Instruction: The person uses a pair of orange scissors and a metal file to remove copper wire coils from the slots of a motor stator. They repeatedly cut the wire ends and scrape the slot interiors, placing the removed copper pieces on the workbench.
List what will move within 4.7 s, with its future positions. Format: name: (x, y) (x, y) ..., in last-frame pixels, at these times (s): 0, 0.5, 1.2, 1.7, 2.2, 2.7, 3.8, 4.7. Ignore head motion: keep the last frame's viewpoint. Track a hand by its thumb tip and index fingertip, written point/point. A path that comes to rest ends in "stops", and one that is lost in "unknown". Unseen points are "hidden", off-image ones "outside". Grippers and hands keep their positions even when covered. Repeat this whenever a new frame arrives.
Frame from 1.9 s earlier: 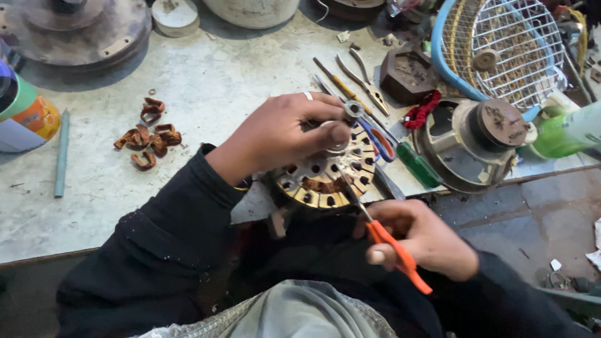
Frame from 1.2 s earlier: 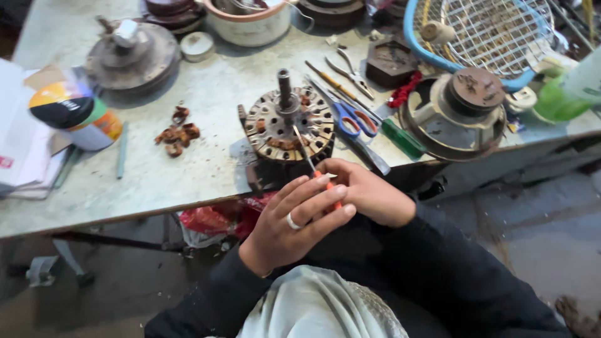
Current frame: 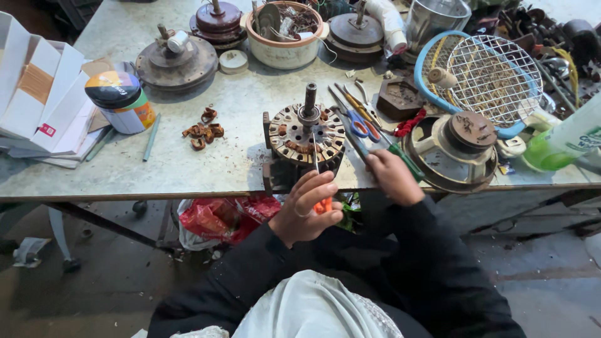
orange-handled scissors: (319, 186) (297, 179) (295, 181) (295, 180) (296, 182) (300, 176) (244, 170) (237, 171)
long dark metal file: (362, 150) (371, 162) (344, 148) (338, 146) (339, 155) (377, 134) (361, 168) (356, 149)
left hand: (340, 202)/(342, 212) (297, 196)/(287, 202) (305, 212)/(288, 206) (302, 207)/(290, 204) (307, 206)/(298, 202) (307, 207)/(304, 193) (251, 181)/(263, 166) (199, 180)/(213, 164)
right hand: (366, 155)/(362, 159) (377, 204)/(385, 169) (375, 190)/(372, 151) (374, 186)/(354, 155) (383, 196)/(366, 160) (396, 187)/(401, 151) (369, 208)/(374, 176) (361, 155)/(356, 136)

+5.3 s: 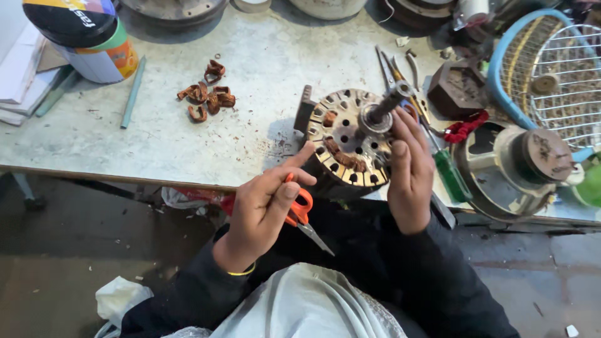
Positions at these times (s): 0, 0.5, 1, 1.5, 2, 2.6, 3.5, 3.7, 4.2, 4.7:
orange-handled scissors: (302, 218) (259, 189) (302, 213) (318, 220) (349, 230) (302, 196) (299, 193) (309, 214) (334, 233) (325, 223)
slotted motor stator with shaft: (357, 137) (359, 146) (361, 146) (360, 149) (362, 149) (362, 149) (364, 157) stops
left hand: (295, 182)/(306, 180) (205, 214)/(224, 196) (284, 250)/(287, 243) (304, 247)/(308, 241) (370, 283)/(388, 283) (260, 211)/(267, 202) (263, 203)/(271, 187) (293, 244)/(303, 220) (331, 290)/(349, 279) (327, 294)/(334, 287)
right hand: (400, 141)/(393, 113) (393, 174)/(400, 131) (390, 172)/(399, 129) (389, 174)/(400, 133) (390, 175)/(401, 133) (392, 176)/(403, 136) (394, 181)/(403, 142) (396, 182)/(404, 142) (396, 181)/(406, 142) (436, 147)/(411, 122)

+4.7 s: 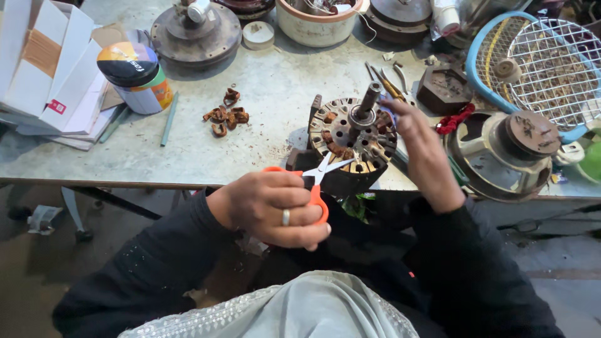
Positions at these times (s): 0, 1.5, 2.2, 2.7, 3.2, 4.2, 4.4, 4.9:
orange-handled scissors: (314, 181) (311, 177) (377, 224) (418, 277) (411, 265) (410, 205) (417, 199) (432, 194)
left hand: (321, 241)/(324, 231) (309, 220)/(311, 209) (400, 277)/(427, 253) (446, 309)/(464, 303) (387, 136)/(359, 115) (355, 138)/(362, 118) (356, 137)/(359, 118) (357, 143)/(355, 122)
right hand: (405, 116)/(386, 102) (368, 99)/(351, 102) (420, 275)/(376, 220) (423, 308)/(396, 262) (438, 282)/(417, 268) (441, 201)/(424, 196) (446, 185)/(429, 184) (463, 170)/(444, 174)

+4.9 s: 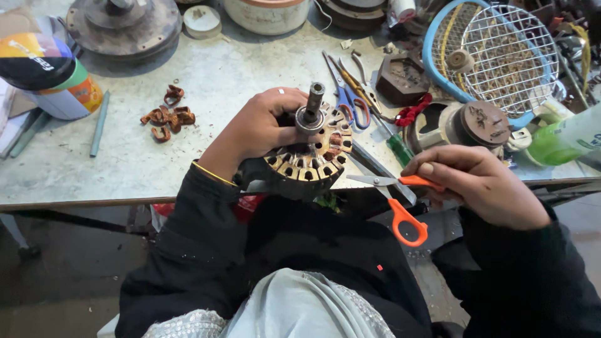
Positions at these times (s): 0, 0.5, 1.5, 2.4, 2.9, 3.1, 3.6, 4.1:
orange-handled scissors: (395, 192) (386, 191) (338, 194) (373, 205) (375, 204) (377, 202) (358, 176) (364, 186)
left hand: (315, 142)/(313, 117) (316, 140)/(314, 120) (321, 141)/(318, 119) (383, 242)/(389, 230) (333, 138)/(307, 82) (345, 133)/(334, 102) (326, 114)/(324, 108) (324, 108)/(324, 101)
right hand: (425, 166)/(407, 170) (415, 165)/(399, 172) (369, 169)/(357, 175) (375, 255)/(375, 192) (366, 240)/(376, 184) (363, 243)/(375, 185) (364, 206)/(357, 170) (365, 198)/(359, 174)

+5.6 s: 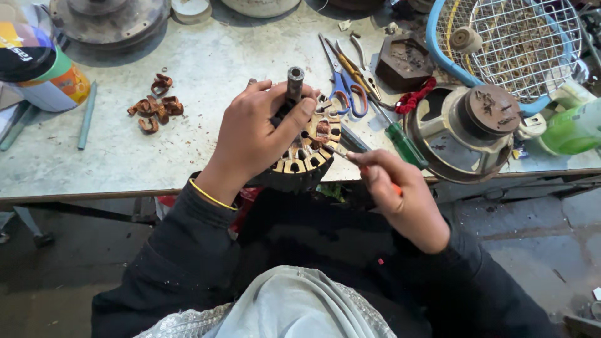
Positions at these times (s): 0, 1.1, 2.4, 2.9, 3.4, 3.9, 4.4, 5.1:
orange-handled scissors: (364, 166) (375, 188) (345, 190) (350, 190) (351, 199) (361, 204) (365, 193) (373, 198)
left hand: (312, 105)/(312, 96) (315, 112)/(318, 103) (308, 108)/(313, 102) (310, 108)/(317, 100) (314, 112)/(317, 101) (316, 114)/(318, 105) (316, 114)/(318, 103) (320, 116)/(325, 105)
right hand: (368, 173)/(351, 160) (381, 213)/(369, 179) (345, 207)/(340, 171) (349, 200)/(346, 170) (336, 235)/(348, 180) (374, 224)/(361, 185) (366, 206)/(373, 188) (375, 214)/(377, 193)

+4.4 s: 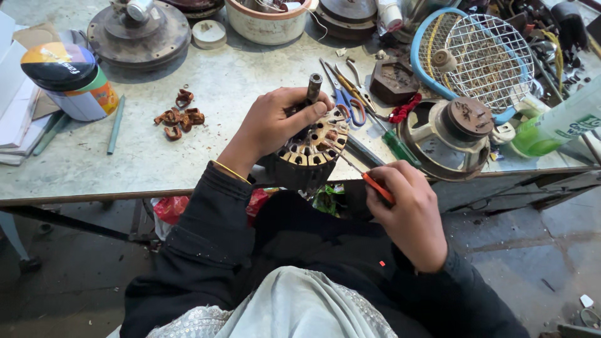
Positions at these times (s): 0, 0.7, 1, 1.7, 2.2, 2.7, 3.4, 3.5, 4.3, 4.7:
orange-handled scissors: (367, 178) (373, 185) (383, 196) (364, 212) (363, 221) (359, 216) (353, 214) (354, 217) (352, 198) (356, 189)
left hand: (325, 109)/(325, 103) (328, 110)/(332, 104) (337, 174)/(326, 170) (349, 227)/(353, 217) (341, 230)/(348, 220) (337, 219)/(339, 212) (331, 218)/(329, 213) (333, 219)/(335, 216) (339, 242)/(332, 211) (302, 156)/(286, 120)
right hand: (369, 190)/(374, 173) (376, 198)/(377, 181) (386, 213)/(383, 191) (375, 239)/(364, 226) (382, 229)/(362, 214) (365, 242)/(350, 205) (367, 247)/(345, 210) (362, 244)/(344, 210) (355, 220)/(358, 183) (364, 214)/(362, 174)

